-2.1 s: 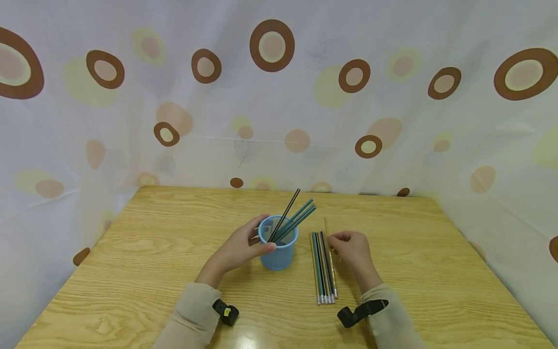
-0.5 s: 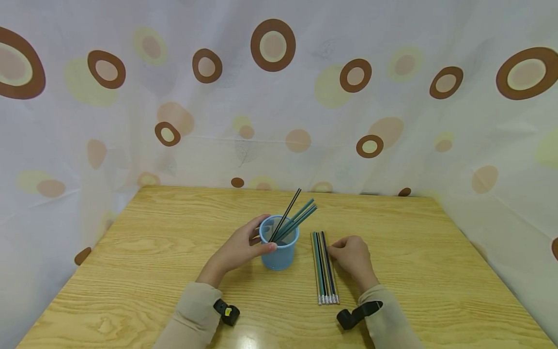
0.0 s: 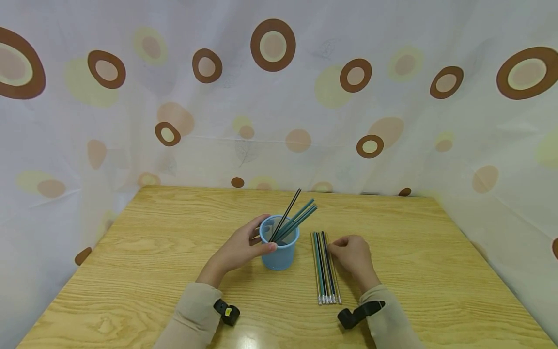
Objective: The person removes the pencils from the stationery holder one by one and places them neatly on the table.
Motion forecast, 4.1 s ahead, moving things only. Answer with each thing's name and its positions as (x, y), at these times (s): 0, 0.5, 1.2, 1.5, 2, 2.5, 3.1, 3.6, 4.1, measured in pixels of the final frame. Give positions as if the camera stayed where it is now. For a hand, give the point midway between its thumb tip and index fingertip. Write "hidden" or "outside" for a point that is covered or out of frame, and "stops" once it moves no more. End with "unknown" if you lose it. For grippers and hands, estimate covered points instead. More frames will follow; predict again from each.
teal pencil: (295, 225) (295, 225) (295, 225) (295, 225) (295, 225) (295, 225) (296, 231) (300, 226) (307, 221)
right hand: (334, 245) (329, 233) (315, 226) (312, 225) (308, 225) (306, 226) (303, 228) (307, 223) (315, 217)

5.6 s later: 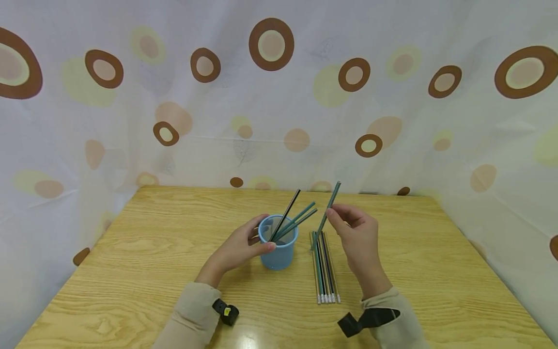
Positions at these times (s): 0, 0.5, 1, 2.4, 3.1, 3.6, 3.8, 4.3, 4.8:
teal pencil: (325, 216) (327, 229) (330, 242) (333, 260) (335, 264) stops
right hand: (332, 208) (332, 213) (332, 221) (336, 240) (337, 244) stops

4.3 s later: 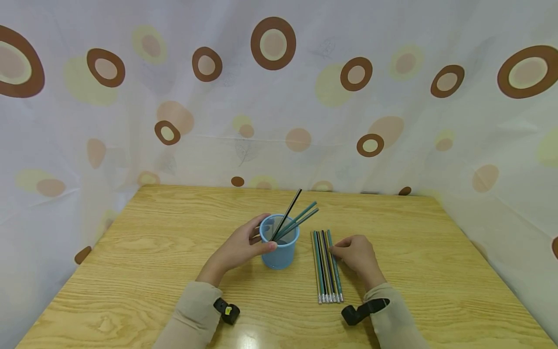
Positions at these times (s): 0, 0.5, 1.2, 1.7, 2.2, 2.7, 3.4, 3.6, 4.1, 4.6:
right hand: (337, 247) (338, 247) (336, 241) (330, 231) (320, 225) (311, 225) stops

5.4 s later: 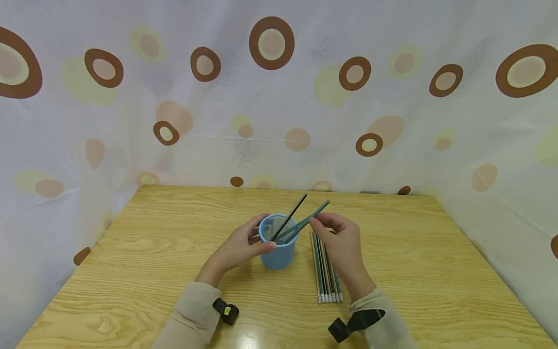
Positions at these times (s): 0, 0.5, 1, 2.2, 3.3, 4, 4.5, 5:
teal pencil: (306, 222) (313, 216) (321, 211) (335, 212) (336, 234) (339, 245) (340, 253) (339, 258)
right hand: (315, 217) (322, 213) (328, 209) (339, 205) (338, 215) (339, 224) (340, 231) (340, 237)

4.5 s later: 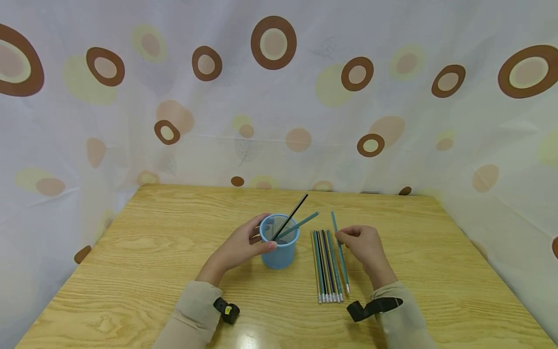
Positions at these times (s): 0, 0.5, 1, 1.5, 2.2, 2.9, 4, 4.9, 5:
teal pencil: (341, 253) (340, 258) (339, 262) (339, 265) stops
right hand: (341, 231) (341, 237) (341, 243) (341, 245) (341, 246) (338, 237) (316, 226) (307, 226) (307, 226)

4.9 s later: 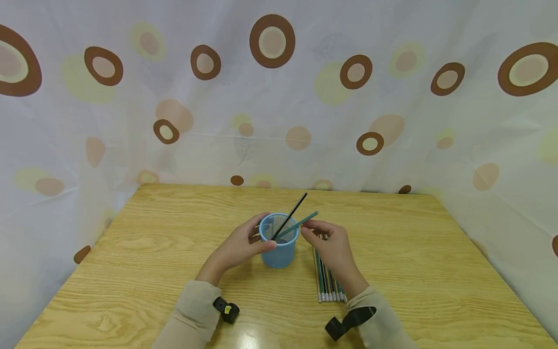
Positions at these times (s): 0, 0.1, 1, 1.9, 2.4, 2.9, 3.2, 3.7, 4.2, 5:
teal pencil: (296, 226) (296, 227) (298, 230) (314, 218) (328, 211) (339, 209) (336, 218) (339, 230) (341, 239) (343, 252)
right hand: (307, 225) (307, 225) (310, 225) (326, 213) (339, 206) (346, 203) (343, 205) (342, 210) (343, 217) (343, 227)

